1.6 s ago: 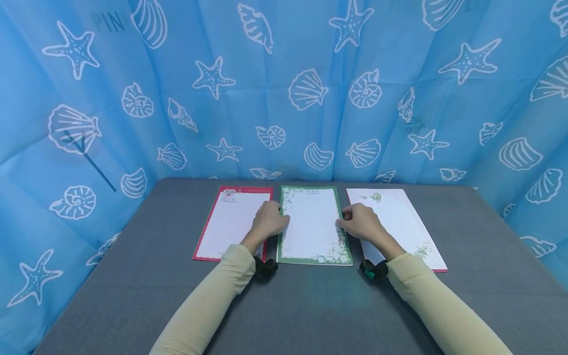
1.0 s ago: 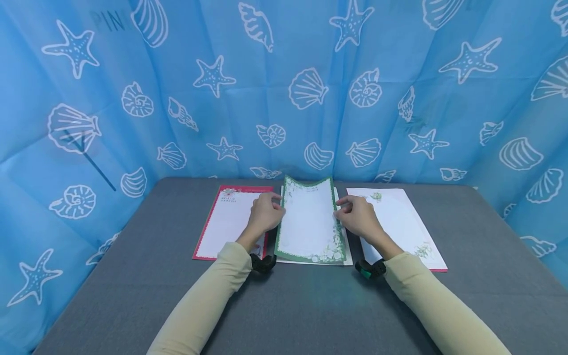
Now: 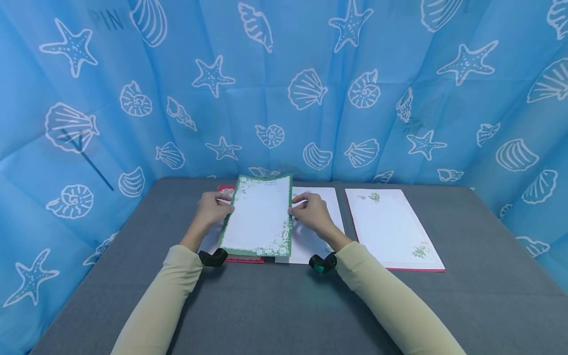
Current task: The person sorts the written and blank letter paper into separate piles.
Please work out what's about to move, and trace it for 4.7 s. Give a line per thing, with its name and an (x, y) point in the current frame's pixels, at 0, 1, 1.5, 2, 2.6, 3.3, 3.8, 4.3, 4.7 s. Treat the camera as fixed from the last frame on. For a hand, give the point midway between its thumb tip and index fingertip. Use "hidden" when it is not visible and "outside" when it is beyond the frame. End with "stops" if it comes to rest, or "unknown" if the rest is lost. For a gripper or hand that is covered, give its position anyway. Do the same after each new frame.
green-bordered letter paper: (259, 215) (237, 221) stops
white floral letter paper: (309, 231) (309, 231) (309, 231) (309, 231) (309, 231) (314, 218) (313, 219) (313, 220) (317, 215)
left hand: (238, 203) (218, 210) (220, 214) (253, 204) (283, 206) (286, 212) (286, 213) (286, 205) (292, 200)
right hand: (296, 207) (275, 219) (277, 218) (299, 206) (339, 208) (345, 215) (344, 212) (344, 208) (350, 202)

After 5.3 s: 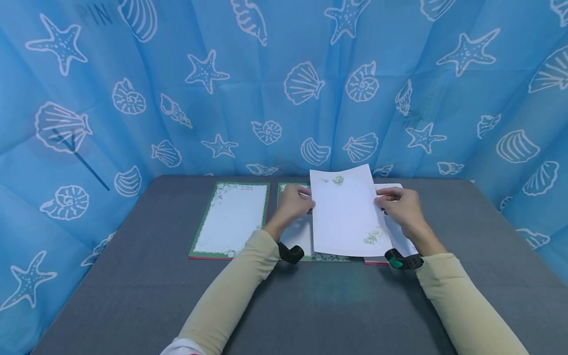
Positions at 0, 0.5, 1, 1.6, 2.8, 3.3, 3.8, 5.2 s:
white floral letter paper: (347, 212) (371, 215) (386, 216) (391, 220) stops
green-bordered letter paper: (300, 232) (300, 232) (300, 232) (300, 232) (300, 232) (300, 232) (300, 232) (309, 219)
left hand: (318, 198) (340, 206) (354, 209) (362, 213) (354, 210) (326, 204) (307, 201) (284, 209)
right hand: (383, 197) (407, 201) (423, 202) (430, 206) (414, 205) (374, 203) (352, 203) (342, 209)

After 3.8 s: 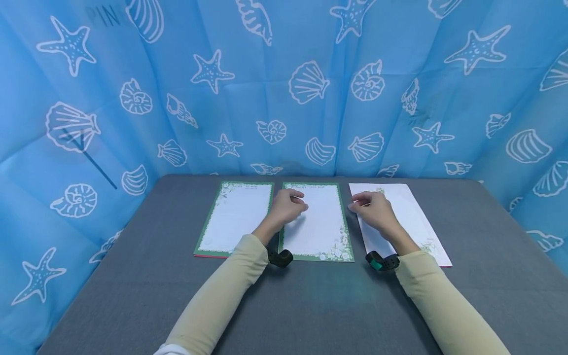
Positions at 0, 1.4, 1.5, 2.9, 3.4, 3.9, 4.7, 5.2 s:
green-bordered letter paper: (314, 219) (313, 219) (313, 219) (312, 218) (313, 216) (299, 211) (261, 213) (249, 213)
left hand: (312, 201) (289, 208) (288, 208) (288, 201) (289, 198) (275, 192) (239, 193) (226, 194)
right hand: (357, 203) (347, 209) (347, 208) (348, 209) (349, 204) (336, 198) (298, 202) (284, 203)

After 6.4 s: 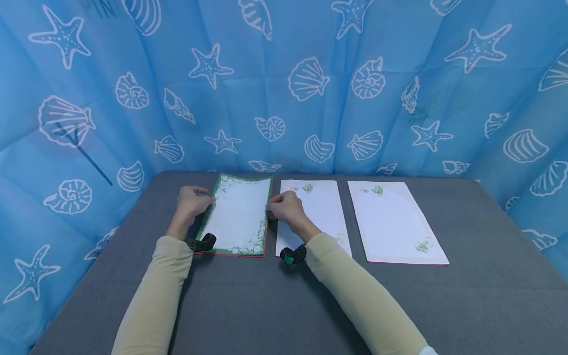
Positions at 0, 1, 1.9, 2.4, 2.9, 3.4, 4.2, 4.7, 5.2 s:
white floral letter paper: (315, 215) (315, 215) (315, 215) (312, 217) (313, 216) (315, 211) (336, 198) (362, 199) (381, 204)
left hand: (216, 196) (245, 193) (284, 202) (287, 207) (288, 203) (290, 200) (309, 191) (334, 193) (350, 200)
right hand: (273, 206) (297, 202) (343, 205) (346, 209) (347, 205) (347, 200) (372, 192) (396, 192) (414, 195)

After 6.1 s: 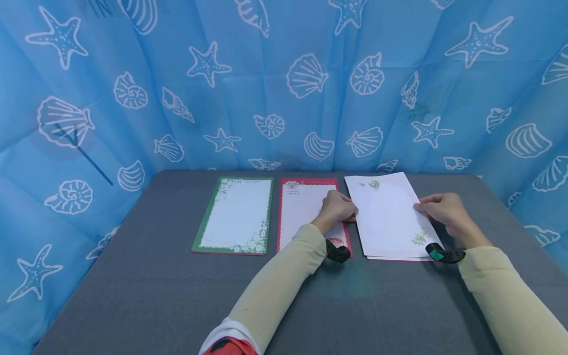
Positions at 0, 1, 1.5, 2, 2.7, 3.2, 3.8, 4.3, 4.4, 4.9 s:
red-bordered letter paper: (309, 214) (309, 214) (309, 214) (309, 214) (312, 216) (312, 216) (313, 214) (313, 206) (312, 202) (301, 195)
left hand: (360, 210) (346, 203) (310, 199) (292, 199) (290, 200) (289, 203) (288, 203) (288, 194) (286, 192) (275, 186)
right hand: (425, 206) (401, 202) (359, 202) (345, 206) (346, 207) (345, 207) (348, 204) (350, 196) (349, 194) (339, 187)

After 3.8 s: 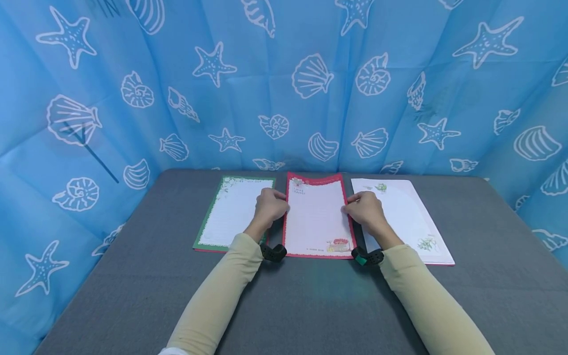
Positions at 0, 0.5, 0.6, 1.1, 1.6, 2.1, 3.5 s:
red-bordered letter paper: (317, 215) (317, 206) (316, 202) (305, 196) (281, 199) (257, 209) (240, 213)
left hand: (291, 203) (292, 194) (290, 192) (278, 186) (255, 186) (236, 195) (220, 200)
right hand: (352, 205) (354, 197) (353, 195) (343, 188) (318, 190) (293, 198) (275, 209)

